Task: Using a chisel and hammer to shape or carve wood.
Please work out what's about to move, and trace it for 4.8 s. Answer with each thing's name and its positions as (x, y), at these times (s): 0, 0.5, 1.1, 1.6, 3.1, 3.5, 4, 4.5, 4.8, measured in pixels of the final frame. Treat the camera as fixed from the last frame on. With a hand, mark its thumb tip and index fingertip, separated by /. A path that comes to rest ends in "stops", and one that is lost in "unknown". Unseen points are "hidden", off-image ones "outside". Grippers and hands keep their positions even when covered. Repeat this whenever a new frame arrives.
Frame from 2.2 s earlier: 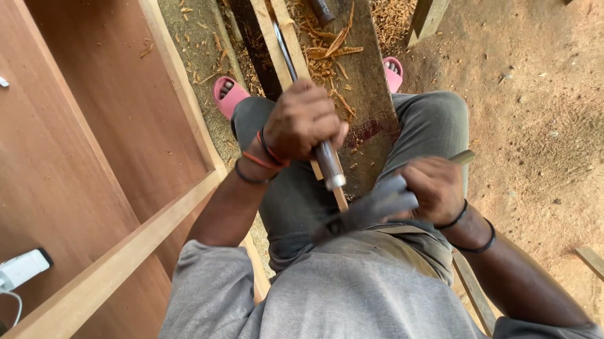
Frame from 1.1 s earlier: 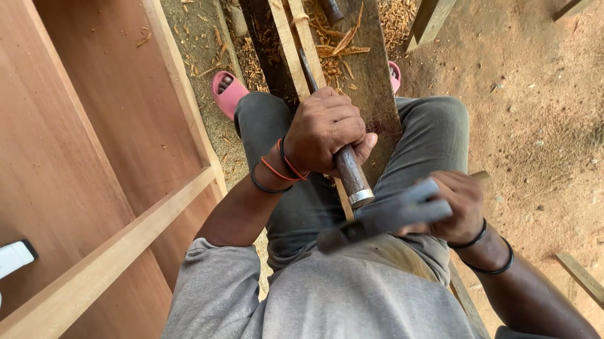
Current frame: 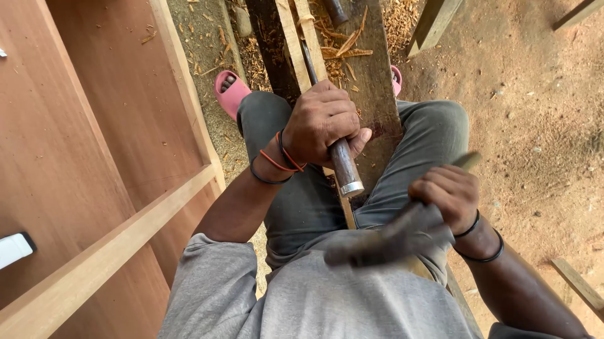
narrow chisel with dark wooden handle and metal end ring: (339, 153) (338, 151) (336, 133) (341, 155) (338, 154) (342, 167) (336, 151) (327, 126) (304, 82)
claw hammer with dark handle: (408, 221) (402, 222) (396, 188) (410, 234) (393, 219) (398, 215) (384, 197) (381, 194) (407, 185)
left hand: (367, 133)/(346, 134) (365, 131)/(350, 132) (360, 116)/(342, 118) (367, 140)/(346, 140) (360, 131)/(339, 134) (363, 149)/(345, 149) (358, 137)/(339, 138) (348, 109)/(331, 111) (319, 65)/(301, 67)
right hand: (397, 225)/(415, 194) (385, 213)/(403, 187) (386, 208)/(405, 181) (405, 218)/(420, 208) (384, 216)/(402, 192) (382, 232)/(409, 199) (376, 225)/(404, 197) (371, 212)/(398, 184) (400, 203)/(419, 187)

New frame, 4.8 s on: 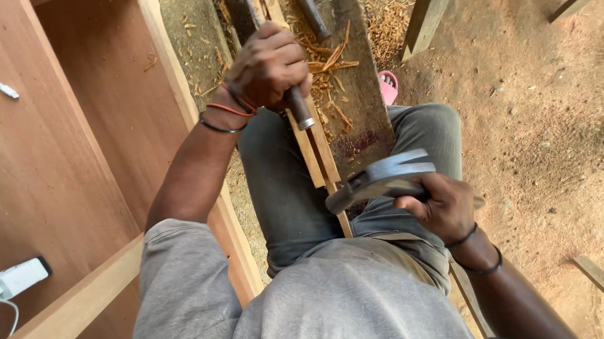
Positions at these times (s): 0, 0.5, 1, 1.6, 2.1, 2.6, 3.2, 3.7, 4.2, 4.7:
narrow chisel with dark wooden handle and metal end ring: (292, 92) (259, 127) (236, 114) (252, 124) (335, 162) (333, 163) (328, 157) (327, 150) (324, 139) (328, 143)
claw hammer with dark handle: (401, 186) (395, 166) (387, 156) (387, 156) (387, 156) (387, 156) (419, 150) (408, 221) (391, 174) (395, 186)
left hand: (305, 75)/(288, 78) (281, 99)/(263, 111) (251, 87)/(238, 100) (270, 98)/(253, 113) (346, 170)/(338, 164) (357, 155)/(332, 150) (348, 150)/(327, 145) (346, 149)/(326, 142) (341, 136)/(325, 130) (347, 143)/(328, 136)
right hand: (395, 204)/(415, 187) (389, 175)/(401, 173) (338, 138)/(300, 92) (339, 50)/(339, 9) (354, 196)/(359, 165) (356, 198)/(363, 164) (403, 166)/(420, 156) (384, 192)/(415, 194) (386, 169)/(408, 174) (381, 173)/(407, 178)

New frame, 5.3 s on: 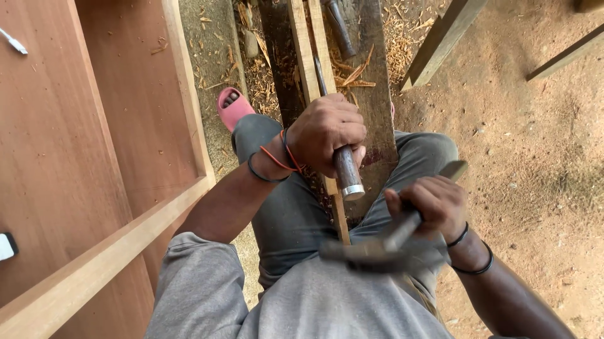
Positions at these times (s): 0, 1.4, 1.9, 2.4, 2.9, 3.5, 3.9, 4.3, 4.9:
narrow chisel with dark wooden handle and metal end ring: (343, 156) (341, 153) (337, 142) (328, 120) (330, 113) (333, 146) (338, 135) (334, 123) (337, 130)
claw hammer with dark handle: (403, 231) (393, 208) (389, 202) (383, 188) (379, 158) (389, 213) (384, 192) (384, 169) (385, 185)
left hand: (359, 151)/(343, 144) (357, 148)/(342, 141) (351, 132)/(338, 128) (343, 117)/(331, 108) (343, 105)/(334, 101) (348, 144)/(335, 135) (349, 133)/(334, 129) (348, 127)/(334, 121) (347, 134)/(336, 125)
right hand: (386, 190)/(407, 201) (380, 183)/(400, 190) (378, 180)/(395, 186) (378, 176)/(389, 170) (373, 162)/(376, 156) (370, 187)/(389, 194) (368, 169)/(382, 177) (379, 166)/(387, 171) (367, 173)/(380, 183)

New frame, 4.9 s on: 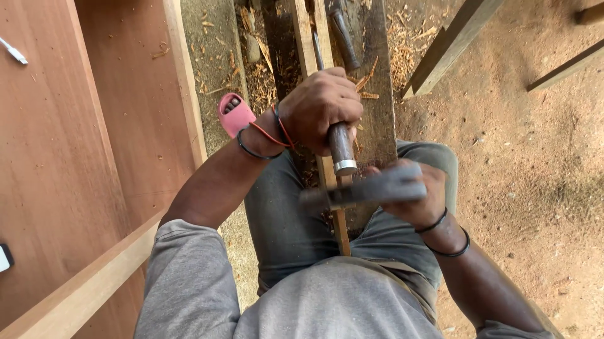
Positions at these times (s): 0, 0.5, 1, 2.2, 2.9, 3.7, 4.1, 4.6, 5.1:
narrow chisel with dark wooden handle and metal end ring: (338, 132) (335, 124) (334, 119) (338, 163) (349, 202) (344, 180) (339, 176) (340, 170) (345, 178)
claw hammer with dark handle: (385, 186) (386, 209) (381, 182) (390, 234) (392, 242) (391, 234) (388, 234) (389, 243) (390, 232)
left hand: (348, 136)/(336, 127) (341, 128)/(334, 120) (341, 119)/(333, 112) (359, 153)/(346, 151) (368, 187)/(358, 185) (365, 165)/(353, 163) (362, 162)/(349, 161) (362, 156)/(348, 156) (367, 163)/(353, 163)
right hand: (367, 175)/(380, 185) (369, 172)/(384, 182) (373, 175)/(379, 176) (373, 203)/(396, 212) (379, 215)/(404, 222) (380, 212)/(404, 220) (376, 210)/(399, 216) (378, 206)/(399, 215) (381, 207)/(403, 216)

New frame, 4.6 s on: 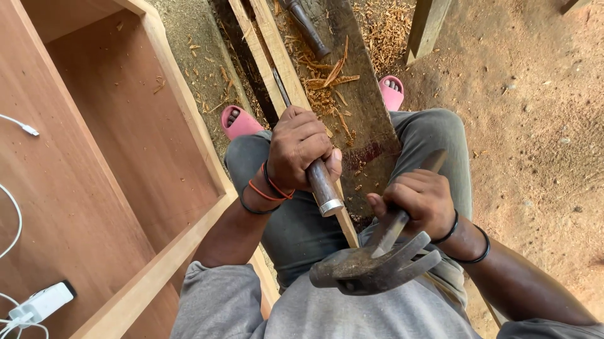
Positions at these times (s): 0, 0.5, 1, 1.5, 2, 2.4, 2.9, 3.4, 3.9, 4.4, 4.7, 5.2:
narrow chisel with dark wooden handle and metal end ring: (316, 169) (322, 176) (320, 169) (317, 160) (316, 158) (314, 157) (310, 156) (309, 157) (308, 156) (302, 128) (316, 163) (304, 155)
claw hammer with dark handle: (389, 231) (389, 218) (390, 226) (377, 196) (392, 219) (378, 208) (371, 191) (385, 231) (366, 183) (369, 189) (383, 218) (364, 193)
left hand: (336, 151)/(320, 154) (341, 157)/(326, 160) (338, 148)/(321, 152) (336, 140)/(319, 143) (334, 139)/(318, 143) (332, 139)/(316, 143) (329, 138)/(313, 140) (328, 140)/(312, 142) (325, 148)/(312, 144) (311, 116)/(300, 113) (327, 147)/(318, 145) (324, 144)/(308, 145)
right hand: (371, 195)/(393, 200) (376, 195)/(400, 200) (373, 190)/(395, 197) (370, 182)/(394, 187) (370, 180)/(389, 185) (369, 180)/(385, 183) (364, 179)/(380, 176) (360, 186)/(381, 190) (368, 186)/(381, 182) (364, 174)/(380, 171) (368, 187)/(387, 194) (357, 181)/(380, 184)

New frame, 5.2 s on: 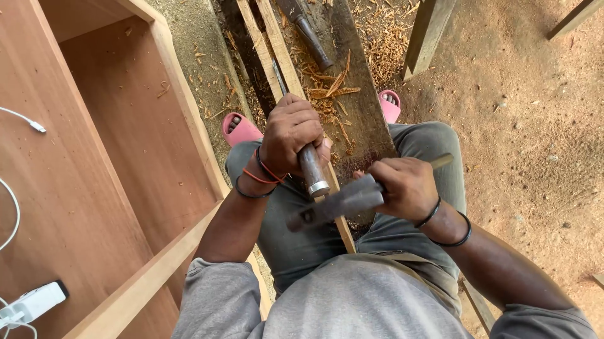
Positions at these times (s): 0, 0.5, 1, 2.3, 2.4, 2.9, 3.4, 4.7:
narrow chisel with dark wooden handle and metal end ring: (307, 154) (307, 150) (303, 143) (298, 127) (298, 126) (261, 133) (245, 125) (266, 157)
claw hammer with dark handle: (363, 193) (379, 222) (360, 174) (362, 185) (365, 186) (400, 156) (396, 178) (391, 169)
left hand: (326, 144)/(311, 144) (323, 141)/(308, 141) (318, 132)/(304, 132) (316, 119)/(299, 115) (312, 120)/(298, 117) (277, 102)/(261, 117) (259, 97)/(249, 108) (277, 132)/(273, 134)
right hand: (357, 182)/(379, 184) (358, 183)/(376, 186) (362, 178)/(375, 174) (356, 167)/(368, 165) (357, 160)/(370, 162) (394, 175)/(412, 172) (395, 193)/(402, 168) (388, 182)/(394, 159)

